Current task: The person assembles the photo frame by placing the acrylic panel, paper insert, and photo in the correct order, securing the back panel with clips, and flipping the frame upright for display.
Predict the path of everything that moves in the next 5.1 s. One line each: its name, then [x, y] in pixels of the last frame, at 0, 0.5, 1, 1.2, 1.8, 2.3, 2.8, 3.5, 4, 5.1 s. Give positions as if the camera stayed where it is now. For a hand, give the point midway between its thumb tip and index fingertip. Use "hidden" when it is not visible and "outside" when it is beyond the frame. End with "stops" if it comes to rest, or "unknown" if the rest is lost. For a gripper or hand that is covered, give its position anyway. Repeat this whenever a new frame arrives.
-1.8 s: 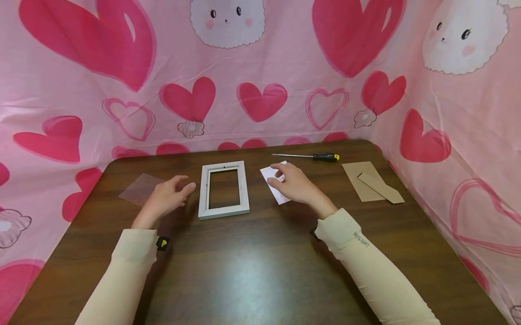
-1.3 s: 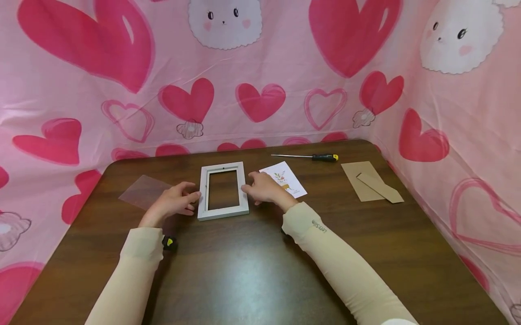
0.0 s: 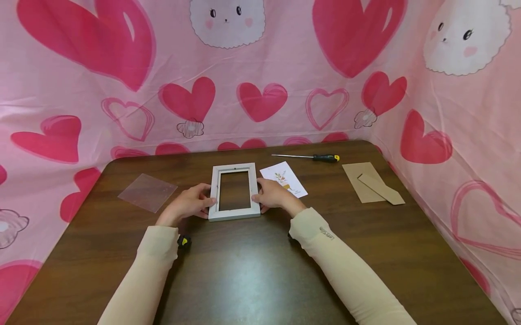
white photo frame: [234, 191] [241, 191] [248, 192] [250, 191] [256, 191] stops
left hand: [213, 196] [220, 196] [227, 196] [230, 196] [234, 196] [233, 197] [208, 181] [137, 181] [120, 193] [123, 201]
right hand: [253, 190] [260, 192] [266, 195] [268, 196] [274, 192] stops

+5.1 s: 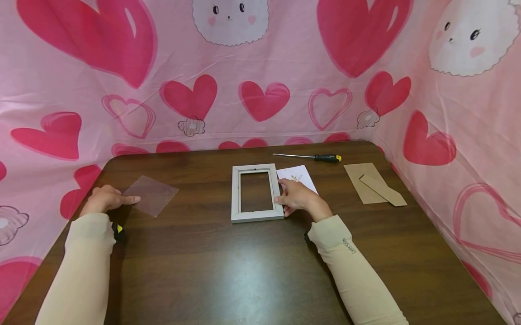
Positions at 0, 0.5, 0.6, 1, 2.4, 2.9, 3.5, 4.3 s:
clear acrylic panel: [150, 195] [150, 196] [151, 195] [152, 192] [225, 175] [249, 185] [255, 188] [256, 190]
left hand: [122, 199] [124, 201] [125, 200] [130, 191] [209, 158] [236, 167] [243, 170] [247, 170]

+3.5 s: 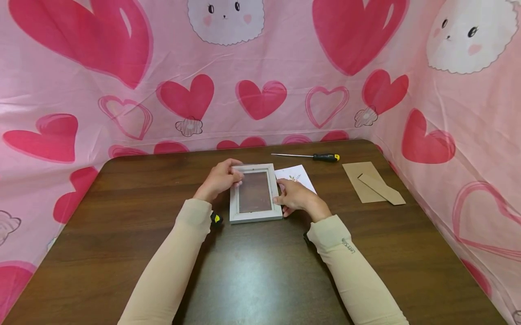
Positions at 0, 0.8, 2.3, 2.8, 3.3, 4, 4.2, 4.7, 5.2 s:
left hand: [241, 171] [244, 171] [244, 175] [241, 173] [231, 175] [231, 189] stops
right hand: [273, 192] [274, 192] [274, 192] [273, 192] [273, 192] [274, 192] [274, 192] [275, 193] [294, 182]

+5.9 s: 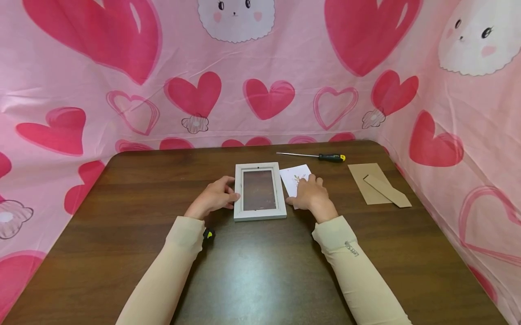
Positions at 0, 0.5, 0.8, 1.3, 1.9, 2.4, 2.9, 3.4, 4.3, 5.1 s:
white illustrated photo card: [300, 185] [300, 181] [300, 177] [300, 172] [300, 172] [289, 164] [272, 167] [264, 174] [260, 184] [259, 187]
right hand: [296, 194] [299, 190] [303, 186] [308, 171] [311, 163] [298, 162] [281, 167] [270, 176] [268, 180] [266, 187]

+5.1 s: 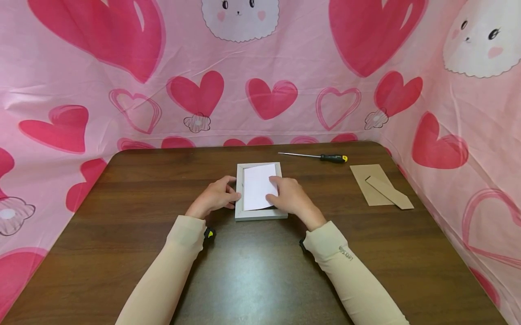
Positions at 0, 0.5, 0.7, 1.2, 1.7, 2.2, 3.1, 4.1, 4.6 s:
right hand: [268, 187] [267, 194] [267, 195] [266, 195] [266, 194] [266, 194] [267, 191] [357, 159] [383, 170]

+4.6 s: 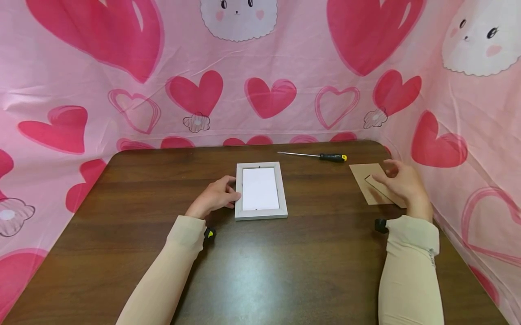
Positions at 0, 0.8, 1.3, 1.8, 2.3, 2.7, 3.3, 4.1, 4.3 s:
brown back panel with stand: [374, 184] [374, 184] [373, 185] [371, 184] [371, 183] [369, 184] [364, 174] [336, 165] [323, 161]
right hand: [382, 169] [388, 184] [387, 185] [387, 186] [388, 183] [386, 182] [379, 171] [350, 160] [338, 158]

